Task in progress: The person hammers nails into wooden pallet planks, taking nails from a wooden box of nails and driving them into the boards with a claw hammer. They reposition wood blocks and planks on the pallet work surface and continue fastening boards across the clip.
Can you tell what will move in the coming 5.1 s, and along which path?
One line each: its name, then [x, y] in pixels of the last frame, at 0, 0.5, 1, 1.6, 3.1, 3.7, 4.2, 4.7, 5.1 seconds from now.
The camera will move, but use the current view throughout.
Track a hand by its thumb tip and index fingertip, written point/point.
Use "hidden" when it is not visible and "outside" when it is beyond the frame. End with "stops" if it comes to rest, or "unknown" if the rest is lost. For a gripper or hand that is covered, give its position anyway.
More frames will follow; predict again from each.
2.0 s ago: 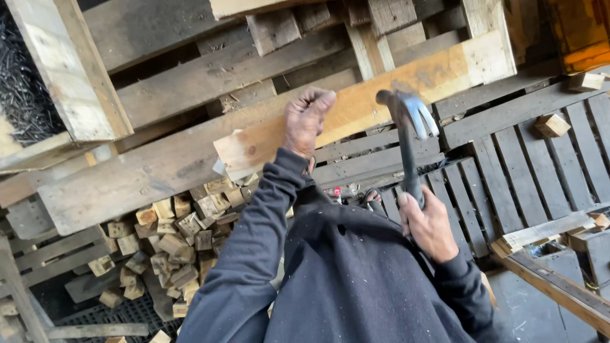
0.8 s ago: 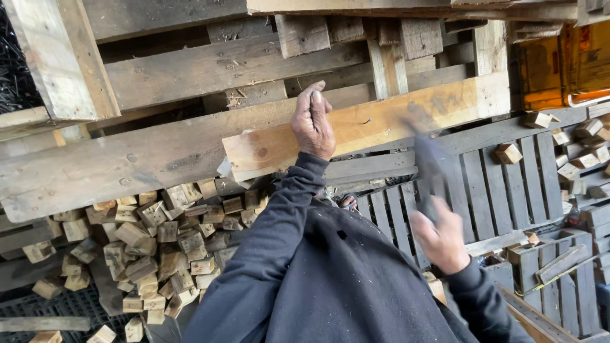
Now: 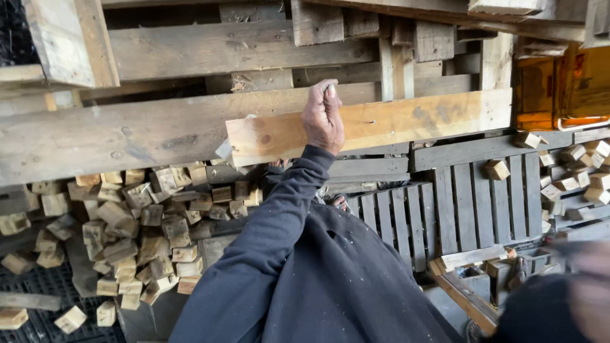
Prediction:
claw hammer: [470, 172] [425, 167] [394, 165] outside hidden hidden hidden hidden hidden
orange-yellow wooden plank: [370, 125] [370, 125] [370, 125] [370, 125] [366, 111] [366, 113] [369, 112] stops
small wooden block: [226, 151] [226, 151] [226, 151] [220, 139] hidden [251, 154] [261, 149] [245, 151] [247, 151]
left hand: [332, 90]/[335, 84] [327, 92]/[329, 86] [326, 86]/[328, 82] [212, 141]/[212, 133] [240, 140]/[227, 127] [233, 137]/[233, 132] [234, 135]/[229, 128] [233, 122]/[223, 118] [232, 124]/[225, 118]
right hand: outside/[561, 287] [601, 301]/[562, 278] [394, 199]/[390, 205] [386, 26]/[396, 9] [273, 130]/[257, 114] [257, 149]/[261, 113] [263, 159]/[289, 121] [269, 175]/[258, 164] [248, 172]/[259, 151]

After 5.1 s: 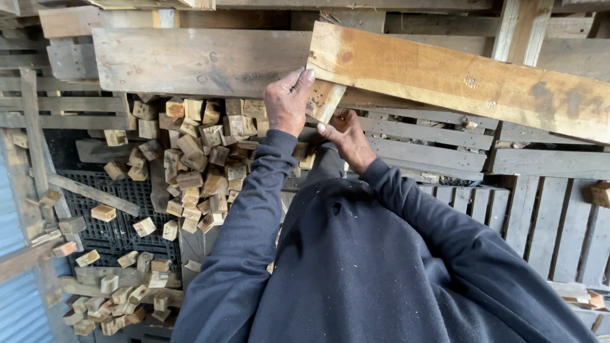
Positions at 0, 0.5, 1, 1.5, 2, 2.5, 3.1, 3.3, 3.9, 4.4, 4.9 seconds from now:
orange-yellow wooden plank: [472, 86] [472, 80] [467, 85] [469, 83] [472, 89] [497, 94] [484, 75] [480, 76] [472, 66] stops
small wooden block: [324, 99] [352, 97] [334, 95] [333, 97] hidden hidden hidden hidden hidden hidden hidden
left hand: [312, 71]/[305, 66] [315, 72]/[309, 66] [314, 83]/[306, 76] [323, 105]/[317, 21] [321, 108]/[316, 39] [323, 113]/[310, 40] [308, 85]/[304, 99] [308, 78]/[301, 101] [312, 75]/[304, 86] [316, 96]/[307, 80] [317, 94]/[315, 86]
right hand: [317, 127]/[332, 109] [363, 127]/[400, 91] [338, 91]/[337, 75] [340, 94]/[332, 80] [341, 104]/[347, 82] [362, 128]/[377, 103] [601, 75]/[578, 66] [606, 78]/[583, 68] [355, 112]/[367, 84] [344, 98]/[345, 80] [343, 96]/[347, 70]

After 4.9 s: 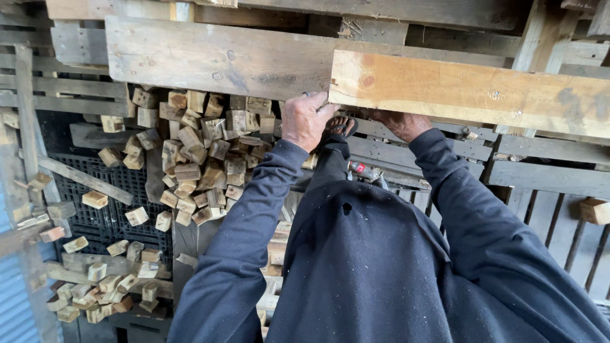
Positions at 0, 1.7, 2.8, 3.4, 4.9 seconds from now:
claw hammer: hidden hidden [414, 108] [411, 115] [420, 140]
handful of nails: hidden hidden [284, 154] [322, 137] hidden
steel nail: hidden hidden hidden [328, 120] [374, 82]
left hand: [338, 105]/[336, 97] [335, 85]/[323, 89] [276, 141]/[288, 140] [312, 120]/[330, 117] [363, 84]/[369, 78]
right hand: [360, 107]/[366, 82] outside [408, 163]/[421, 158] [405, 166]/[415, 162] [409, 192]/[418, 195]

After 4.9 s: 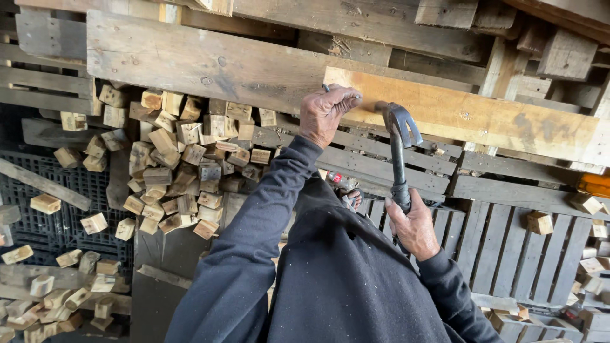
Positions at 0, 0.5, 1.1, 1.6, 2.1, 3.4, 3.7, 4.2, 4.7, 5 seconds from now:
claw hammer: [397, 152] [434, 159] [412, 147] [402, 157] [380, 173] outside [442, 100] [413, 121] [393, 130] [409, 138]
left hand: [348, 98]/[354, 93] [363, 105]/[364, 97] [358, 101]/[358, 94] [317, 54]/[312, 69] [330, 50]/[318, 73] [303, 66]/[291, 71] [301, 66]/[298, 71] [301, 67]/[300, 73] [298, 64]/[296, 74] [293, 89]/[299, 78]
right hand: [386, 200]/[394, 203] [424, 195]/[414, 196] [411, 199]/[409, 206] [402, 197]/[404, 199] [417, 200]/[431, 186] outside/[578, 217] [453, 165]/[445, 171] [426, 172]/[429, 179] [401, 178]/[403, 185] [405, 177]/[408, 184]

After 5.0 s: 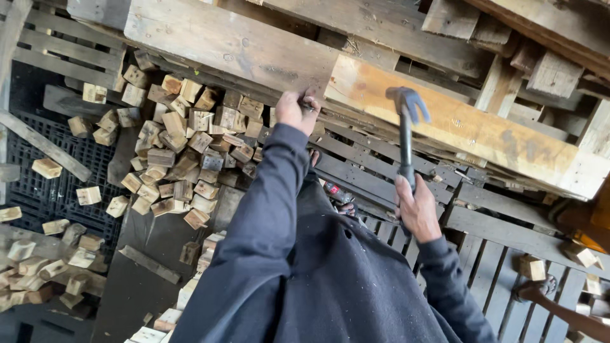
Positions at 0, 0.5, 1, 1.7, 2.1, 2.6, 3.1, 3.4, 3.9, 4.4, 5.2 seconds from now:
claw hammer: [406, 141] [393, 136] [391, 157] [406, 128] [400, 136] [422, 110] [447, 99] [548, 160] [554, 130] [398, 117] [364, 18]
handful of nails: [306, 103] [318, 119] [340, 86] hidden hidden hidden hidden hidden hidden hidden hidden
steel nail: hidden hidden [352, 81] [362, 91] [359, 86] [359, 86] hidden hidden hidden hidden hidden
left hand: [306, 82]/[313, 73] [305, 103]/[316, 101] [356, 78]/[351, 75] [362, 87]/[358, 79] [330, 70]/[324, 70] [328, 68]/[322, 70] [329, 67]/[321, 65] [327, 70]/[321, 70] [324, 70]/[320, 69] [327, 66]/[326, 70] outside
right hand: [397, 177]/[400, 187] [387, 176]/[386, 180] [380, 189]/[385, 193] [400, 175]/[396, 179] [399, 181]/[398, 185] [419, 165]/[413, 176] [432, 160]/[421, 174] [498, 174]/[469, 170] [556, 178]/[524, 162] [393, 151]/[394, 160] [386, 69]/[393, 56]

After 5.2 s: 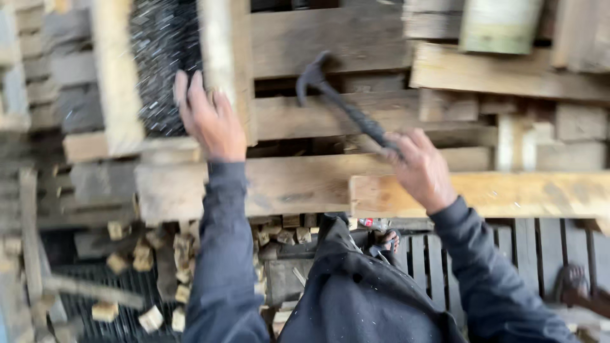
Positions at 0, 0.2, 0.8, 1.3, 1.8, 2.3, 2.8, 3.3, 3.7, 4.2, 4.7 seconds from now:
claw hammer: [345, 107] [342, 124] [342, 124] hidden hidden hidden hidden hidden hidden hidden hidden
orange-yellow wooden plank: [505, 195] [529, 202] [473, 259] [511, 331] outside outside outside outside outside outside outside
small wooden block: hidden hidden hidden hidden hidden [451, 302] [460, 341] outside outside outside outside
left hand: [229, 92]/[212, 77] [434, 208]/[436, 175] [396, 278]/[414, 229] [450, 300]/[506, 287] outside [460, 311]/[474, 298] outside/[459, 339] outside outside outside outside
right hand: [390, 154]/[391, 139] [477, 265]/[468, 261] outside [468, 318]/[436, 314] outside outside outside outside outside outside outside

